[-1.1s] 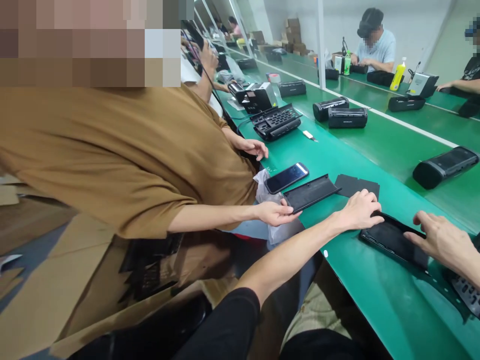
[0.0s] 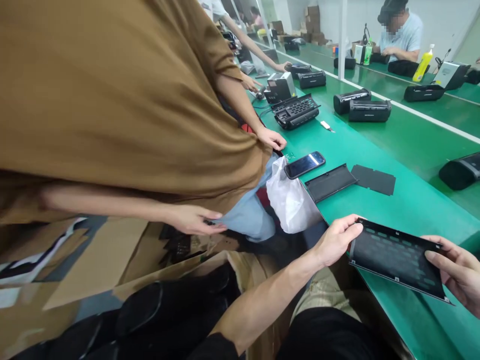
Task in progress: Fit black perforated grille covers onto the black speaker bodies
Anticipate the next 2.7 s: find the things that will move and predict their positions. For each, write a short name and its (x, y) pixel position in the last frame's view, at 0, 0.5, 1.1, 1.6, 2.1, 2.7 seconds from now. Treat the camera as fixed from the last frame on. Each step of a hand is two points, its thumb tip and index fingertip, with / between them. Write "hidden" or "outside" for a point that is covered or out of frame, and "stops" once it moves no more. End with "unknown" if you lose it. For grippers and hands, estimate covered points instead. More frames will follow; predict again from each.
black perforated grille cover: (396, 259) (399, 269) stops
black fabric liner sheet: (396, 261) (399, 271) stops
left hand: (369, 226)/(368, 229) (370, 244)/(373, 235) (369, 249)/(373, 238) (368, 258)/(373, 238) (366, 257)/(372, 238) (364, 254)/(371, 238)
right hand: (424, 251)/(417, 241) (430, 261)/(421, 249) (430, 257)/(422, 248) stops

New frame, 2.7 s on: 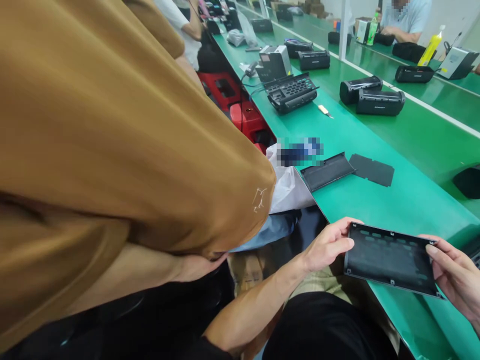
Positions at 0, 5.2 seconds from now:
right hand: (424, 247)/(416, 238) (406, 226)/(454, 168)

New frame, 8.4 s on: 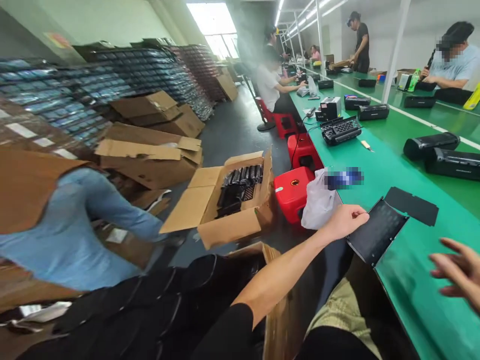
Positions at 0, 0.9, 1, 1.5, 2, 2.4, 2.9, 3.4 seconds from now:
black perforated grille cover: (377, 232) (400, 305) (401, 305) (403, 309) (404, 308) (404, 307) (407, 302) (410, 276)
left hand: (369, 217)/(368, 223) (379, 266)/(373, 275) (376, 265)/(371, 275) (372, 283)/(376, 276) (371, 287)/(377, 277) (371, 279)/(373, 276) (373, 274)/(376, 273) (349, 256)/(383, 247)
right hand: (426, 253)/(428, 239) (428, 310)/(416, 284) (437, 314)/(427, 292) (443, 315)/(433, 300) (444, 315)/(433, 303) (448, 314)/(434, 301) (457, 308)/(442, 299) (453, 289)/(446, 283)

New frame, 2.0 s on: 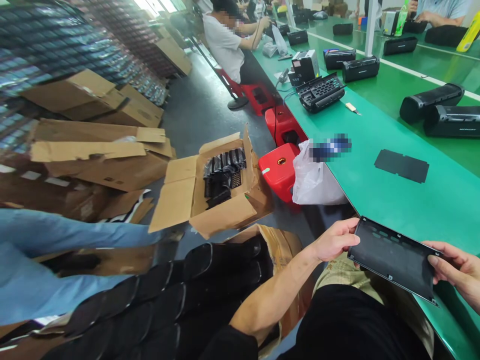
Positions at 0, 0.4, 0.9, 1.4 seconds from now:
black perforated grille cover: (393, 257) (393, 256) (394, 252) (392, 229)
left hand: (362, 246)/(367, 236) (361, 239)/(364, 236) (363, 235)/(366, 233) (337, 223)/(371, 209)
right hand: (427, 257)/(418, 248) (431, 255)/(418, 246) (439, 250)/(426, 244) (436, 235)/(430, 230)

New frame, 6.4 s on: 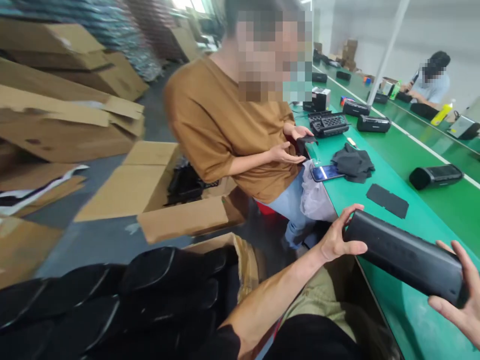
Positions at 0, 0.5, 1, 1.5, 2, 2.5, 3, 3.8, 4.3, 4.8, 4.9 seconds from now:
black perforated grille cover: hidden hidden hidden (406, 264) (396, 245) outside outside outside hidden hidden hidden
black speaker body: (405, 256) (413, 258) (412, 260) (409, 261) (407, 244) outside outside outside outside hidden hidden
black perforated grille cover: hidden hidden hidden hidden outside outside outside (477, 284) (399, 272) stops
black fabric liner sheet: (387, 200) (387, 200) (387, 200) (387, 200) (387, 200) (387, 200) (387, 200) (387, 200) (387, 200) (391, 204) (400, 210)
left hand: (371, 255)/(366, 209) (376, 253)/(370, 210) (376, 244)/(372, 210) (372, 229)/(373, 222) (380, 234)/(371, 218) (364, 222)/(360, 216) (369, 227)/(367, 223) (374, 225)/(372, 223) (372, 215)/(376, 217) (381, 208)/(388, 196) (391, 207)/(388, 205)
right hand: (428, 285)/(452, 243) (429, 287)/(448, 257) (433, 286)/(444, 256) (443, 259)/(432, 248) (408, 278)/(397, 232) outside outside outside (399, 219)/(403, 227) (396, 205)/(404, 215) (404, 205)/(407, 216)

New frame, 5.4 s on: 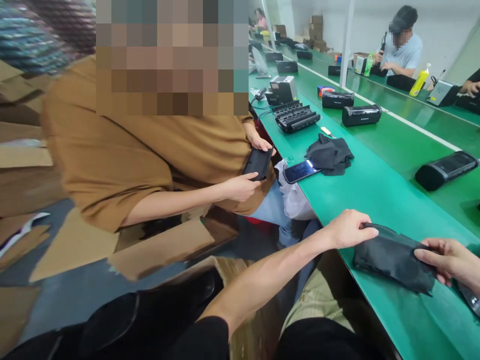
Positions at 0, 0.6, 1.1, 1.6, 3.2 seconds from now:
black fabric liner sheet: (395, 257) (391, 266) (383, 263) stops
left hand: (380, 234)/(366, 238) (367, 240)/(362, 239) (361, 241)/(353, 234) (356, 244)/(354, 236) (353, 242)/(351, 237)

